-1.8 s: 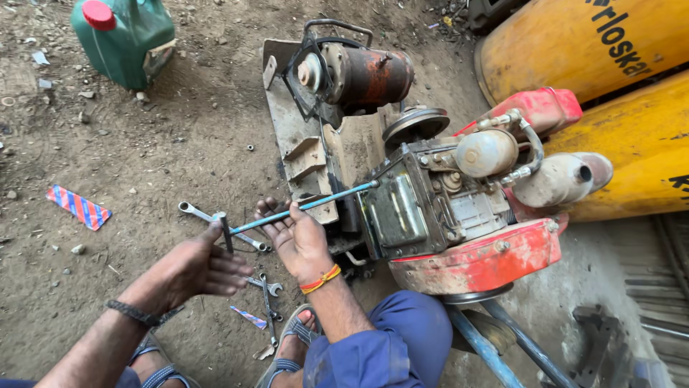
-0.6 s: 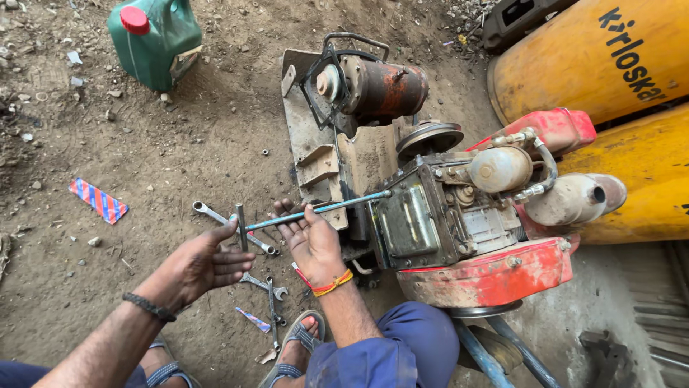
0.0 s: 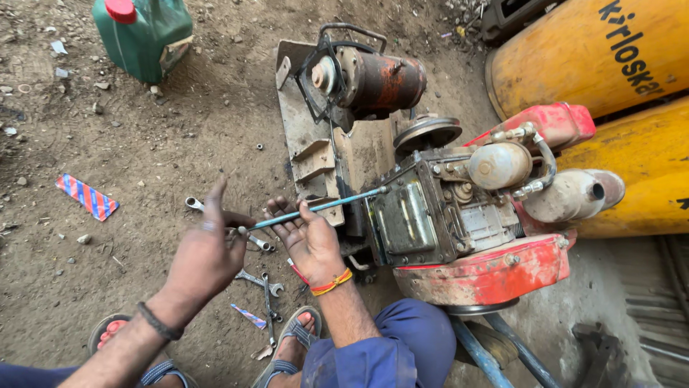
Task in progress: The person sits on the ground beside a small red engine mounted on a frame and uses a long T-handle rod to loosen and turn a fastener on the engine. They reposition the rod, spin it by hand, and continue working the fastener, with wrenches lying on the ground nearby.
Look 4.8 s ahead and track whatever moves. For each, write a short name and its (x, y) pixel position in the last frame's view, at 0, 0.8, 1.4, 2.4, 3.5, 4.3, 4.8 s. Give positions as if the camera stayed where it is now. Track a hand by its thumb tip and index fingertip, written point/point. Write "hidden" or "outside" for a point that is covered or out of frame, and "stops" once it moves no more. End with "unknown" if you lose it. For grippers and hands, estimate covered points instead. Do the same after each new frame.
long blue T-handle socket wrench: (312, 210) (311, 209) (310, 210) (298, 211) (302, 216) (305, 220) (312, 212)
left hand: (245, 236)/(230, 192) (223, 215)/(240, 264) (231, 234)/(234, 233) (227, 232)/(226, 230) (227, 232)/(221, 222) (240, 231)/(244, 235) (246, 225)/(223, 219)
right hand: (304, 201)/(297, 203) (305, 202)/(294, 202) (305, 203)/(296, 204) (325, 203)/(320, 200) (308, 207)/(300, 206) (313, 208)/(304, 206) (313, 208)/(306, 204)

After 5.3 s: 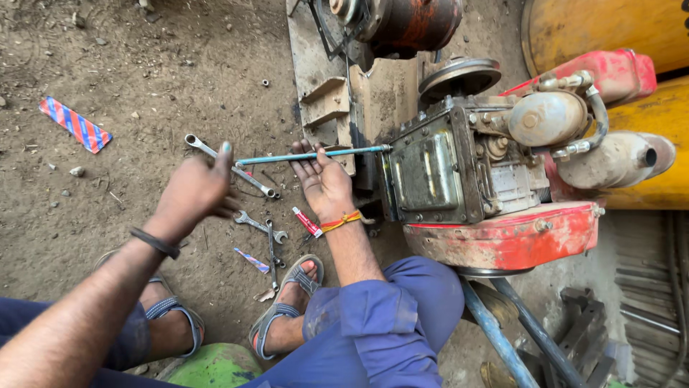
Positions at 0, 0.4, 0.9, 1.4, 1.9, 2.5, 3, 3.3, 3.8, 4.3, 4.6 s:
long blue T-handle socket wrench: (312, 156) (311, 160) (312, 158) (311, 155) (320, 149) (323, 150) (330, 157) (331, 157) (332, 154) (328, 161) (327, 160)
left hand: (225, 159)/(228, 171) (228, 166)/(224, 170) (228, 147)/(235, 208) (239, 169)/(244, 163) (258, 159)/(259, 148) (266, 160)/(264, 157) (272, 166)/(274, 161) (273, 173)/(274, 173) (269, 183)/(269, 180) (263, 172)/(264, 175) (257, 175)/(260, 177)
right hand: (323, 150)/(316, 146) (322, 150)/(316, 147) (322, 152)/(316, 148) (315, 146)/(310, 142) (292, 136)/(289, 136) (296, 148)/(293, 140) (308, 158)/(306, 149) (305, 159)/(302, 148) (308, 158)/(310, 148) (307, 161)/(310, 154) (303, 161)/(307, 155)

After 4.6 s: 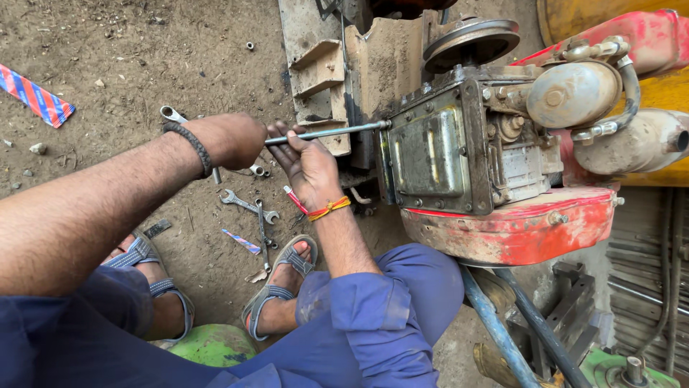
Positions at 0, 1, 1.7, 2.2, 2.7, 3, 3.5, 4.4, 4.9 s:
long blue T-handle socket wrench: (319, 135) (322, 130) (327, 134) (329, 132) (328, 166) (331, 171) (338, 171) stops
left hand: (241, 151)/(245, 154) (260, 137)/(257, 139) (264, 138)/(263, 136) (273, 136)/(269, 138) (265, 171)/(264, 174) (270, 182)/(273, 180) (279, 179)/(280, 174) (302, 171)/(289, 169) (283, 183)/(289, 178)
right hand: (293, 135)/(296, 128) (301, 130)/(300, 122) (308, 132)/(305, 124) (321, 127)/(320, 120) (320, 161)/(317, 159) (327, 163)/(324, 161) (338, 165)/(332, 160) (323, 173)/(322, 172) (322, 173)/(321, 172)

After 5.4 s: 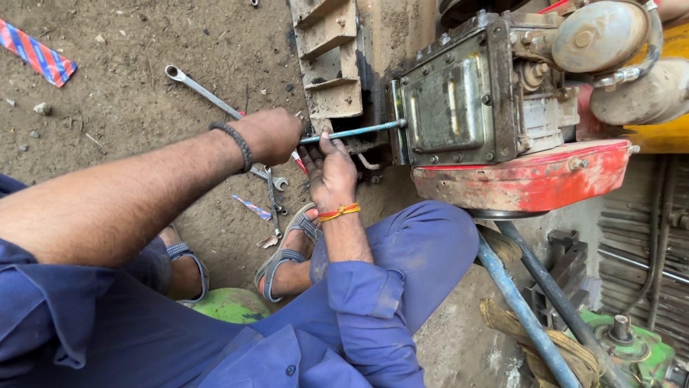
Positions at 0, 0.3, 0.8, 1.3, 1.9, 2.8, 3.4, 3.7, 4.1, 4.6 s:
long blue T-handle socket wrench: (344, 134) (345, 132) (346, 133) (349, 133) (350, 131) (332, 129) (314, 130) (328, 125) (306, 131) (312, 131)
left hand: (282, 145)/(284, 145) (284, 139)/(284, 137) (284, 151)/(287, 143) (286, 143)/(289, 139) (287, 148)/(287, 144) (267, 132)/(251, 119) (246, 154)/(248, 133) (266, 144)/(265, 138) (260, 133)/(247, 139) (287, 113)/(285, 144)
right hand: (326, 135)/(323, 129) (329, 136)/(324, 125) (333, 128)/(329, 120) (332, 128)/(328, 120) (337, 127)/(332, 118) (336, 123)/(333, 115) (325, 119)/(320, 113) (323, 116)/(319, 112) (279, 127)/(252, 125) (308, 136)/(274, 124)

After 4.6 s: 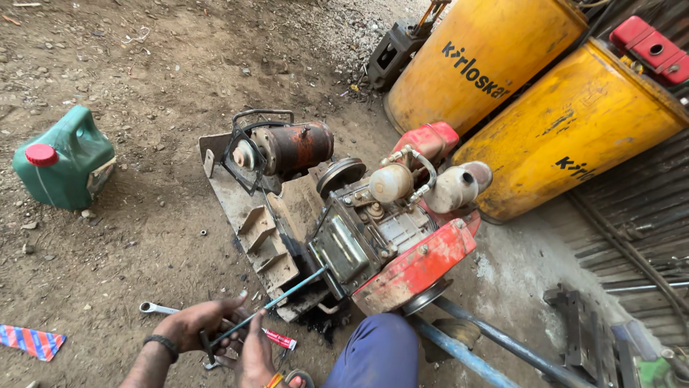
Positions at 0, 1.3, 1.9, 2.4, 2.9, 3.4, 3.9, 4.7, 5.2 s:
long blue T-handle socket wrench: (267, 306) (283, 320) (290, 324) (293, 327) (289, 324) (289, 326) (290, 321) (291, 325) (291, 317)
left hand: (241, 301)/(247, 327) (243, 349)/(249, 355) (260, 347)/(268, 355) (268, 350)/(273, 359) (258, 347)/(255, 354) (268, 346)/(259, 352) (261, 343)/(256, 345) (271, 337)/(247, 353) (267, 335)/(252, 343)
right hand: (265, 312)/(236, 314) (320, 297)/(308, 290) (324, 288)/(323, 295) (321, 302)/(302, 305) (263, 340)/(264, 358) (233, 343)/(226, 356) (247, 338)/(226, 343) (247, 335)/(216, 333) (303, 314)/(283, 304)

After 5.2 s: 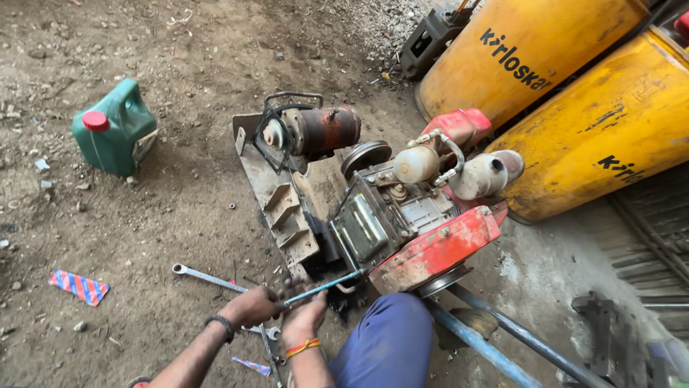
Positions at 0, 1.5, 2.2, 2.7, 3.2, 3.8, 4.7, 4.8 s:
long blue T-handle socket wrench: (310, 293) (289, 291) (306, 296) (308, 294) (304, 296) (305, 305) (308, 298) (316, 293)
left hand: (286, 307)/(272, 313) (218, 301)/(218, 313) (237, 310)/(235, 327) (229, 302)/(227, 323) (179, 314)/(207, 304) (182, 333)/(207, 327) (220, 317)/(221, 315) (220, 307)/(235, 318)
right hand: (321, 291)/(303, 280) (314, 285)/(307, 273) (329, 288)/(315, 275) (253, 318)/(258, 323) (179, 310)/(201, 323) (175, 305)/(175, 322) (198, 303)/(200, 305) (241, 291)/(243, 281)

